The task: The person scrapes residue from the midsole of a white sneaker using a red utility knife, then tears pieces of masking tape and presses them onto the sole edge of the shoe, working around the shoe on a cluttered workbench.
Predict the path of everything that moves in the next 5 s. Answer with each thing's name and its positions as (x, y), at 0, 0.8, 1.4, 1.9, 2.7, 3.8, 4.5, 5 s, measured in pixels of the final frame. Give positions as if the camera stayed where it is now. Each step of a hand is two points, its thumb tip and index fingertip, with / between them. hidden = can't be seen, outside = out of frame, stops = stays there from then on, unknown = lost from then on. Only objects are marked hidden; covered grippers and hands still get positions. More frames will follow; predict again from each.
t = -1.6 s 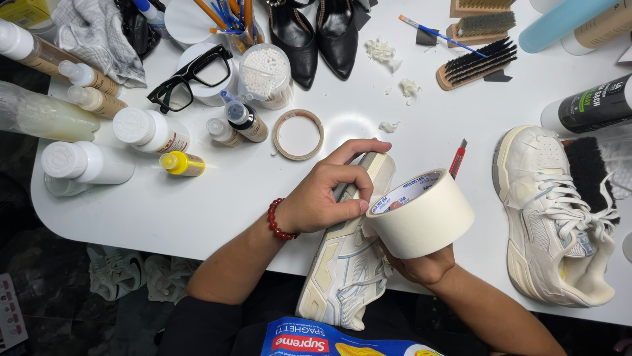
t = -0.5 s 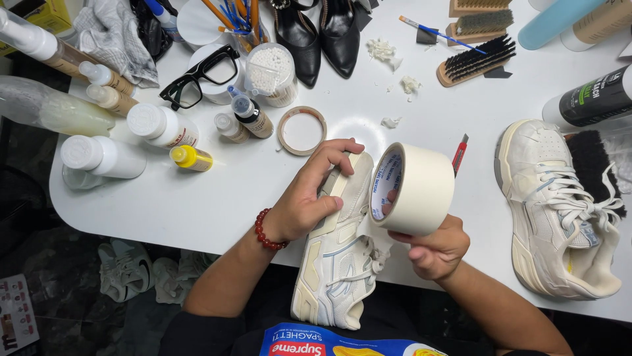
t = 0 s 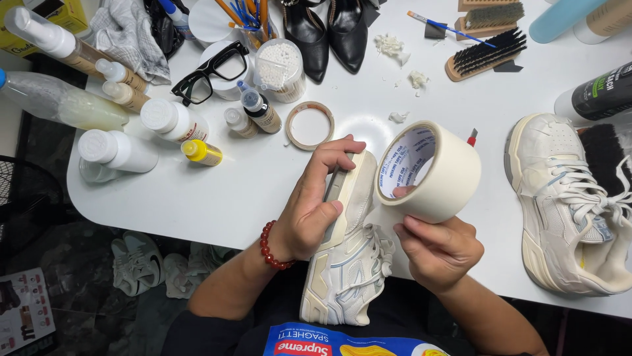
white sneaker with grey sole: (346, 242) (352, 256) (365, 255) (380, 220) (360, 211) (354, 226) (334, 208) (336, 203)
wide masking tape roll: (428, 171) (416, 180) (434, 200) (455, 266) (453, 255) (467, 237) (432, 246) (428, 222)
left hand: (333, 210)/(350, 165) (372, 233)/(359, 233) (376, 237)/(365, 236) (400, 297)/(390, 295) (395, 275)/(389, 271) (346, 255)/(342, 176) (378, 246)/(368, 222) (363, 215)/(353, 212)
right hand: (396, 227)/(403, 216) (403, 244)/(440, 203) (440, 241)/(475, 200) (451, 265)/(495, 241) (455, 279)/(430, 221) (461, 271)/(453, 223) (416, 275)/(428, 231) (407, 248)/(416, 208)

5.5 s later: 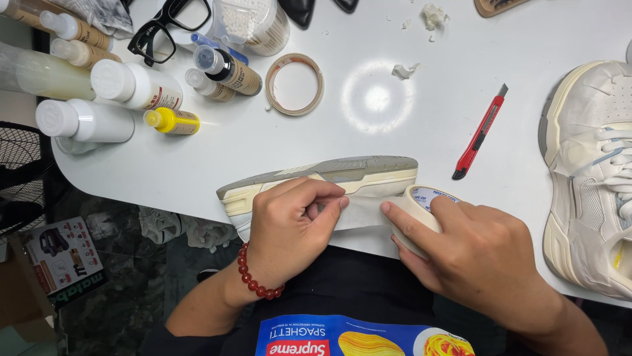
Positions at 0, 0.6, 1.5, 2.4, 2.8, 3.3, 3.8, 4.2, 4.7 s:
left hand: (342, 201)/(340, 192) (342, 196)/(342, 185) (344, 199)/(345, 190) (343, 201)/(344, 195) (340, 205)/(340, 201) (339, 203)/(341, 197) (360, 198)/(339, 201) (352, 200)/(335, 210) (340, 197)/(344, 192)

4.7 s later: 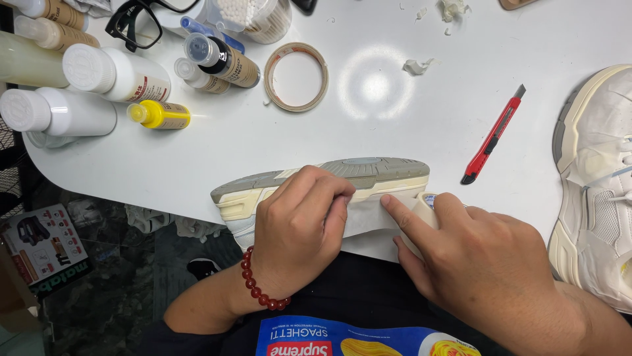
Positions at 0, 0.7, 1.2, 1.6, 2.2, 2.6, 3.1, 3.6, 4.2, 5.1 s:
white sneaker with grey sole: (320, 195) (320, 196) (319, 195) (317, 194) (318, 194) (318, 197) (319, 213) (324, 227) (355, 223) (374, 226)
wide masking tape roll: (440, 223) (439, 226) (438, 225) (433, 223) (430, 224) (428, 228) (433, 233) (453, 239) (475, 194) (456, 107)
left hand: (343, 197)/(347, 192) (341, 203)/(336, 201) (337, 207)/(333, 201) (326, 209)/(329, 203) (327, 209)/(333, 205) (329, 211)/(332, 203) (370, 206)/(400, 144) (370, 225)/(413, 161) (375, 206)/(382, 104) (386, 171)/(391, 90)
right hand: (403, 247)/(386, 198) (403, 252)/(385, 201) (403, 253)/(385, 200) (397, 251)/(381, 207) (393, 250)/(376, 204) (390, 245)/(375, 204) (393, 256)/(386, 209) (402, 260)/(398, 218) (453, 240)/(444, 193) (433, 96)/(482, 78)

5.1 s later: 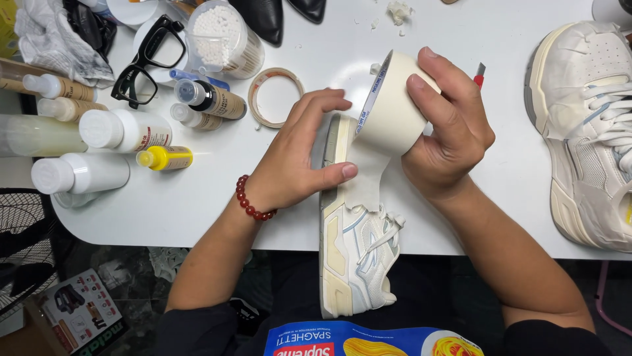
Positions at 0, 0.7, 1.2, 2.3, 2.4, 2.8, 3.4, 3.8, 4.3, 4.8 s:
white sneaker with grey sole: (355, 225) (364, 203) (363, 191) (361, 193) (361, 192) (362, 189) (364, 191) (363, 191) (369, 180) (366, 186)
wide masking tape roll: (397, 105) (391, 41) (404, 45) (409, 57) (410, 57) (414, 58) (416, 60) stops
left hand: (356, 174)/(346, 103) (390, 86)/(392, 77) (390, 72)/(398, 52) (393, 103)/(372, 97) (395, 101)/(374, 97) (397, 102)/(384, 96) (397, 101)/(382, 97) (395, 103)/(382, 99) (397, 102)/(380, 97) (397, 108)/(381, 99)
right hand: (379, 100)/(408, 77) (383, 140)/(370, 131) (376, 160)/(369, 157) (371, 169)/(363, 172) (373, 167)/(365, 174) (371, 168)/(367, 179) (370, 175)/(368, 184) (370, 174)/(365, 184) (376, 168)/(404, 145) (382, 146)/(406, 110)

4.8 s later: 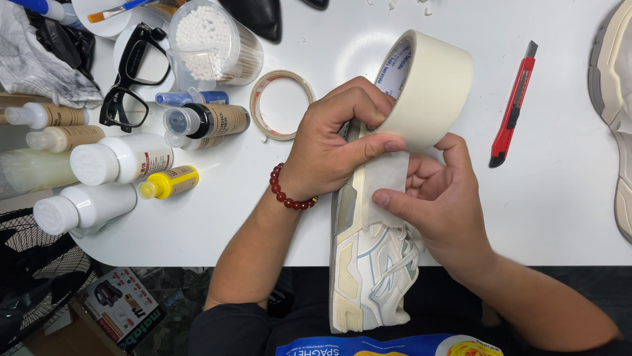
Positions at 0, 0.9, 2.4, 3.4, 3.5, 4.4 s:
white sneaker with grey sole: (367, 237) (372, 240) (366, 244) (367, 247) (364, 247) (363, 251)
wide masking tape roll: (423, 90) (431, 93) (425, 102) (423, 107) (424, 105) (431, 115)
left hand: (400, 146)/(380, 135) (404, 143)/(411, 127) (389, 159)/(395, 142) (388, 163)/(395, 143) (389, 163)/(396, 143) (392, 172)/(400, 146)
right hand: (385, 189)/(412, 139) (379, 190)/(387, 162) (371, 210)/(367, 193) (366, 211)/(392, 166) (369, 211)/(431, 164) (361, 224)/(370, 213)

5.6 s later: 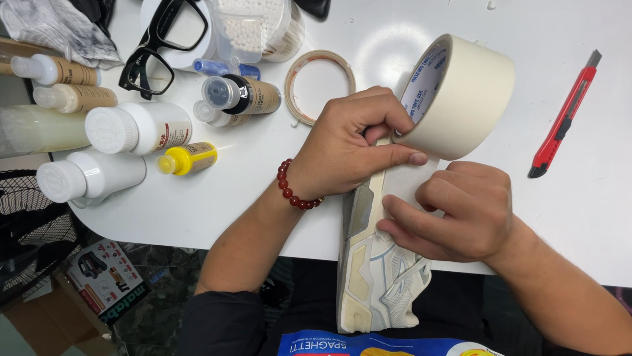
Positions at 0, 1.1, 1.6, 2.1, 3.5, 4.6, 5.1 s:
white sneaker with grey sole: (381, 243) (343, 352) outside outside outside outside outside
wide masking tape roll: (457, 97) (474, 226) (500, 299) (500, 323) (487, 265) (550, 311) (564, 331)
left hand: (423, 162)/(411, 142) (409, 292)/(395, 273) (415, 354)/(406, 336) outside/(404, 350) (405, 323)/(421, 293) (418, 336)/(440, 333) (433, 343)/(458, 355)
right hand: (382, 216)/(388, 204) (360, 331)/(370, 322) outside outside (412, 292)/outside outside (391, 347)/(386, 305)

